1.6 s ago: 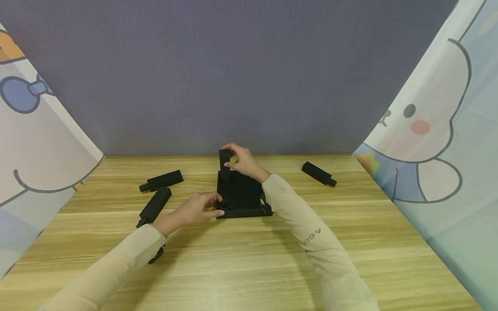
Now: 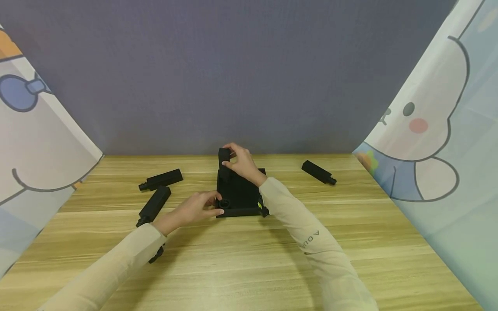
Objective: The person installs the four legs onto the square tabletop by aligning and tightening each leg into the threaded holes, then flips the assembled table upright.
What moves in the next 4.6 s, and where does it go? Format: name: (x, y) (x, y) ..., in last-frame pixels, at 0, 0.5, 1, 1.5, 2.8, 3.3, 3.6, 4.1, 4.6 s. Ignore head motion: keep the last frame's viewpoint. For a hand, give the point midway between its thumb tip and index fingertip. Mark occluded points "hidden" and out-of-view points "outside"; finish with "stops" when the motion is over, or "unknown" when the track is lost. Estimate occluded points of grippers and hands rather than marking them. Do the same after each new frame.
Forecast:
right hand: (219, 156) (222, 155) (230, 156) (242, 160) (283, 166) (300, 165) (307, 164) (315, 163) (317, 166)

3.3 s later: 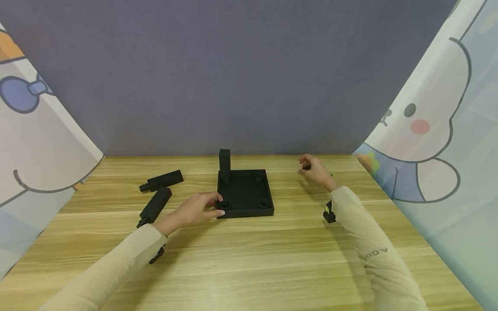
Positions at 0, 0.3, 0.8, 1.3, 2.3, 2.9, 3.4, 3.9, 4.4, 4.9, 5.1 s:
black square table leg: (318, 174) (318, 174) (318, 174) (318, 174) (318, 173) (319, 173) (319, 173) (318, 171) (316, 169) (312, 169) (310, 168)
right hand: (300, 166) (308, 165) (315, 164) (317, 167) (317, 169) (318, 169) (319, 166) (318, 164) (317, 162) (314, 162) (313, 161)

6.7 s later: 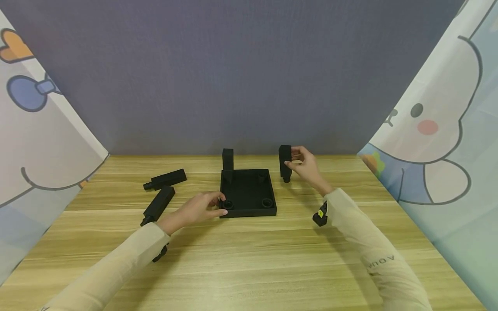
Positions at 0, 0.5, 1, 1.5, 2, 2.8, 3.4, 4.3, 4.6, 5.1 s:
black square table leg: (286, 163) (277, 158) (269, 158) (266, 159) stops
right hand: (289, 157) (280, 153) (273, 151) (270, 153) (268, 155) (267, 158) (267, 155) stops

